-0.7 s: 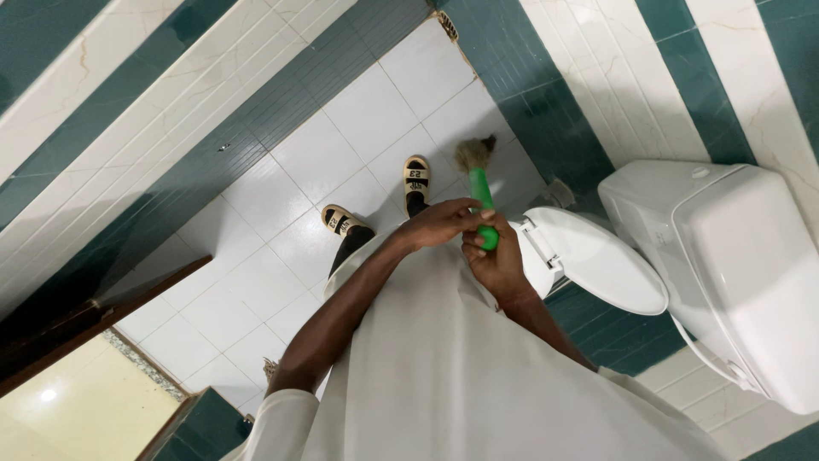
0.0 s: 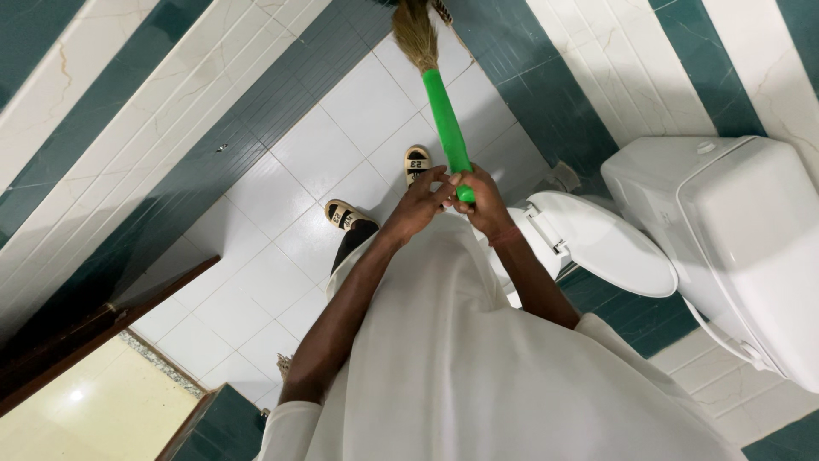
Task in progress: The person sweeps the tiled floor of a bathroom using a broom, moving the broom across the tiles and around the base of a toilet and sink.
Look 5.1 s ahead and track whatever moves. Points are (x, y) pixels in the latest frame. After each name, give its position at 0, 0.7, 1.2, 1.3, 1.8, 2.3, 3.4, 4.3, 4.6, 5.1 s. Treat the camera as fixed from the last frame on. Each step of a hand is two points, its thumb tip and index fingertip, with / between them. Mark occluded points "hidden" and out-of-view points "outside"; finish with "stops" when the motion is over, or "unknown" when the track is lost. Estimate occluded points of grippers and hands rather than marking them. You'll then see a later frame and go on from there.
grass broom with green handle: (435, 92) (431, 138) (394, 155) (384, 174) (333, 263) (286, 327) (277, 374) (345, 281) (298, 297) (350, 221)
left hand: (459, 180)/(448, 169) (446, 167)/(461, 195) (421, 163)/(442, 176) (406, 168)/(436, 172) (339, 223)/(371, 208) (275, 289)/(308, 282) (245, 370)/(245, 341) (241, 295)/(250, 268) (240, 302)/(239, 279) (290, 245)/(285, 227)
right hand: (459, 179)/(454, 176) (457, 186)/(454, 192) (432, 196)/(425, 199) (422, 200)/(414, 205) (355, 276)/(358, 275) (297, 326)/(309, 323) (253, 336)/(251, 338) (247, 264)/(264, 276) (254, 271)/(252, 265) (268, 214)/(274, 214)

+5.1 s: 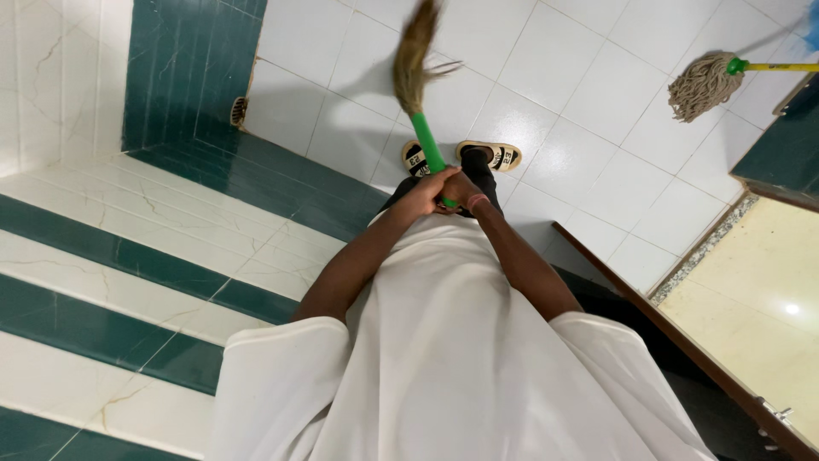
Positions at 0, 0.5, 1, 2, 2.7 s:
grass broom with green handle: (417, 115) (411, 110) (492, 173) (386, 128) (495, 146)
left hand: (460, 168)/(453, 179) (466, 189)/(453, 198) (545, 215)/(527, 233) (461, 175)/(454, 180) (532, 187)/(519, 205)
right hand: (445, 200)/(444, 194) (441, 206)/(439, 185) (504, 227)/(501, 236) (434, 194)/(432, 173) (496, 198)/(491, 202)

